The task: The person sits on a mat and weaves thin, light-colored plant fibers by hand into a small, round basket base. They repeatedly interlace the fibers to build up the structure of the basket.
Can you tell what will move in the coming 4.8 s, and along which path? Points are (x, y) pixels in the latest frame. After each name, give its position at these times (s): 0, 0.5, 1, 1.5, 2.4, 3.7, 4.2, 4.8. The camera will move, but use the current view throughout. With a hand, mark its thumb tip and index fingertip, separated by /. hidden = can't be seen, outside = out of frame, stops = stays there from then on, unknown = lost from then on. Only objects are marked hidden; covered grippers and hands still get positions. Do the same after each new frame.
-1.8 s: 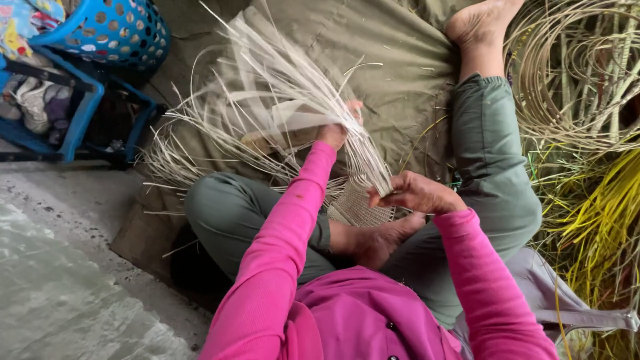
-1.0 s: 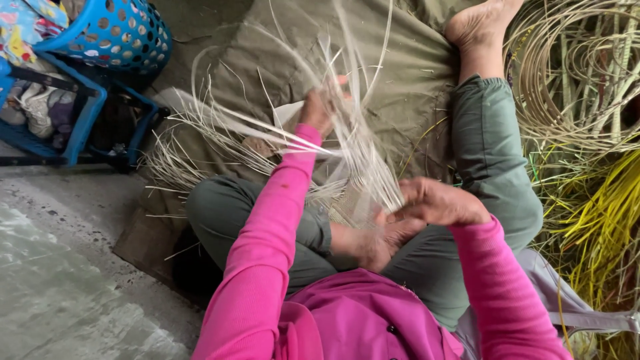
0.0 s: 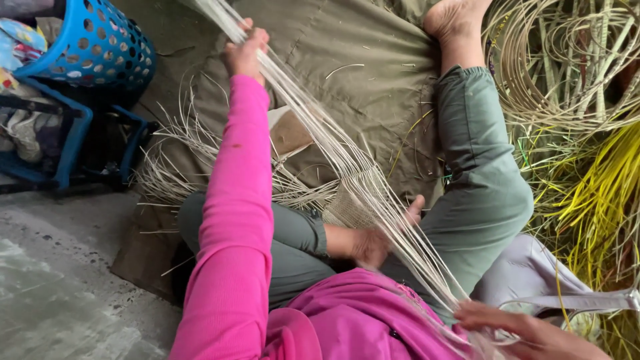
woven basket base with long pale fibers: (360, 190) (358, 185) (348, 177) (344, 175) (348, 180) (350, 179) (355, 179) (351, 173)
single pale fiber strand: hidden hidden hidden hidden hidden (449, 287) (382, 130) (388, 171)
left hand: (265, 36)/(254, 25) (292, 128)/(288, 129) (324, 169)/(325, 169) (311, 168)/(318, 171) (162, 194)/(162, 192) (394, 233)/(408, 189) (362, 154)/(363, 166) (423, 258)/(428, 220)

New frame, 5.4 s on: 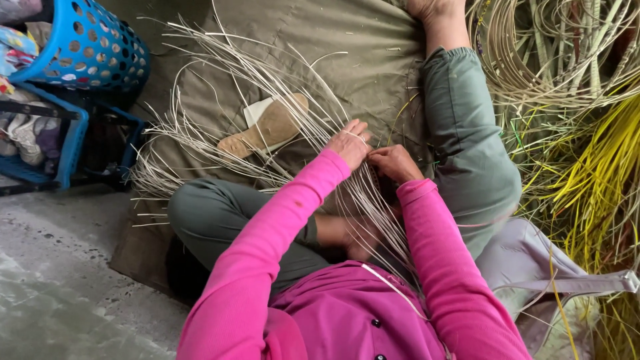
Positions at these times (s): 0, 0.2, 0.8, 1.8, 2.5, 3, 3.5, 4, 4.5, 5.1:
woven basket base with long pale fibers: (358, 180) (357, 181) (359, 181) (350, 176) (345, 179) (353, 177) (355, 181) (360, 186) (358, 179) (360, 186)
single pale fiber strand: (470, 224) (489, 227) (494, 230) (368, 137) (376, 135) (496, 141) (419, 87) (477, 164) (465, 172) (461, 105)
left hand: (372, 146)/(368, 150) (366, 145)/(361, 150) (370, 148)/(364, 152) (381, 199)/(381, 189) (372, 188)/(374, 188) (358, 142)/(356, 138) (363, 152)/(356, 146) (363, 154)/(358, 151) (354, 148)/(345, 149) (366, 162)/(357, 155)
right hand: (369, 159)/(367, 157) (367, 159)/(365, 157) (370, 158)/(365, 158) (373, 133)/(381, 125) (399, 114)/(400, 119) (362, 146)/(365, 152) (364, 149)/(363, 150) (354, 158)/(352, 157) (360, 150)/(362, 156) (435, 119)/(432, 123)

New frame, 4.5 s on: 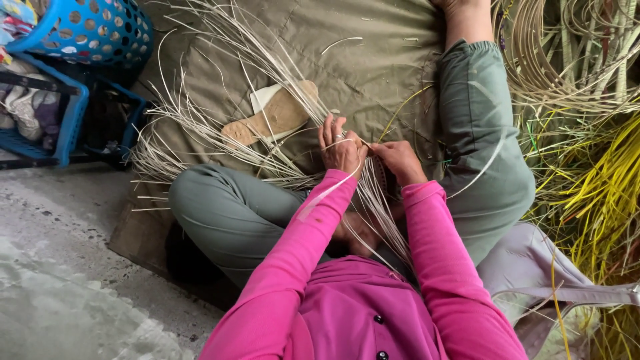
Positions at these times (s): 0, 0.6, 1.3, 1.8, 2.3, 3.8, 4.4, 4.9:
woven basket base with long pale fibers: (368, 176) (370, 184) (371, 180) (370, 181) (370, 184) (366, 183) (356, 178) (355, 180)
single pale fiber strand: (480, 175) (488, 108) (473, 178) (486, 160) (493, 148) (504, 146) (479, 132) (466, 131)
left hand: (367, 144)/(357, 144) (378, 159)/(369, 151) (370, 151)/(366, 151) (367, 148)/(359, 135) (377, 158)/(368, 151) (361, 143)/(364, 156) (331, 169)/(330, 165) (333, 170)/(334, 167)
right hand: (371, 146)/(373, 151) (459, 121)/(456, 125) (377, 141)/(374, 147) (374, 144)/(374, 144) (428, 126)/(425, 135) (401, 137)/(392, 145) (371, 147)/(370, 148) (370, 153)/(368, 152)

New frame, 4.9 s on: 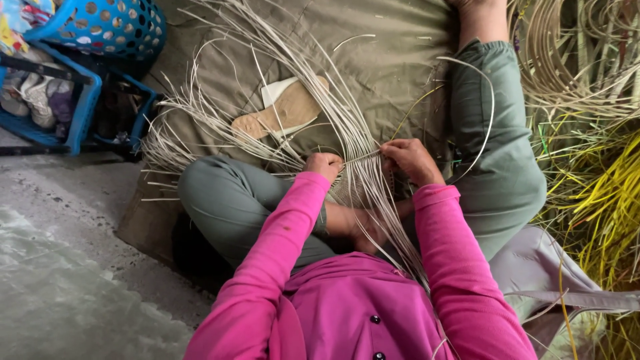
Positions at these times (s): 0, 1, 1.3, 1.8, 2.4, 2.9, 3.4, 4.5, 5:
single pale fiber strand: (490, 125) (486, 127) (487, 128) (491, 129) (466, 120) (466, 120) (466, 120) (466, 120) hidden
left hand: (342, 167)/(343, 164) (326, 145)/(327, 154) (325, 154)/(326, 149) (324, 188)/(323, 186) (297, 175)/(295, 178) (299, 169)/(297, 160) (314, 169)/(315, 154) (349, 163)/(345, 160) (351, 161)/(345, 161)
right hand: (381, 150)/(379, 150) (380, 148)/(378, 149) (380, 148)/(379, 149) (380, 148)/(379, 149) (327, 170)/(322, 171) (317, 179)/(318, 180) (316, 185)/(318, 182) (406, 181)/(404, 154) (348, 162)/(346, 166)

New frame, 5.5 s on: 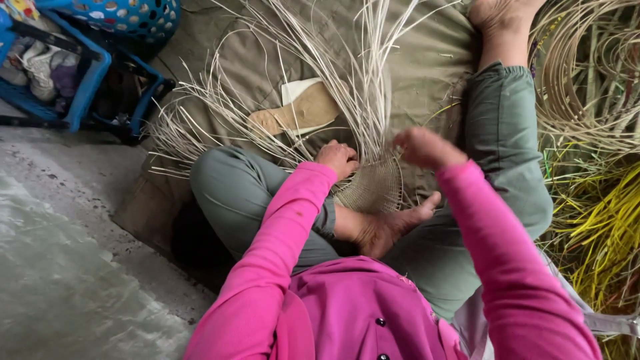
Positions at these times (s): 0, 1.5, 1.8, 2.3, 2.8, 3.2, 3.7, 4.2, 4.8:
left hand: (357, 163)/(355, 161) (358, 166)/(355, 161) (358, 165)/(353, 158) (360, 164)/(353, 156) (355, 166)/(347, 155) (353, 158)/(350, 149) (360, 166)/(357, 160) (359, 164)/(353, 155) (360, 163)/(357, 160)
right hand: (403, 144)/(401, 144) (371, 166)/(374, 165) (367, 167)/(372, 166) (366, 170)/(372, 168) (361, 171)/(369, 169) (363, 171)/(372, 169) (361, 168)/(366, 164) (363, 170)/(373, 169) (363, 168)/(368, 165)

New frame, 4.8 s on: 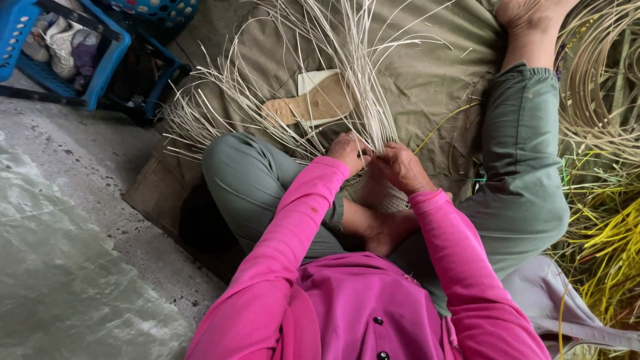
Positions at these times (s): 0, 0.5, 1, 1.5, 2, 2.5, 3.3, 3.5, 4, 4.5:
left hand: (369, 159)/(367, 156) (370, 156)/(360, 142) (372, 157)/(363, 153) (369, 155)/(358, 149) (377, 156)/(367, 152) (370, 154)/(361, 153) (365, 161)/(365, 157) stops
right hand: (373, 164)/(378, 161) (369, 169)/(378, 170) (368, 153)/(376, 153) (372, 166)/(381, 165) (372, 152)/(387, 156) (374, 159)/(386, 161) (372, 148)/(382, 150) (370, 154)/(381, 156) (375, 156)/(384, 158) (376, 168)/(385, 166)

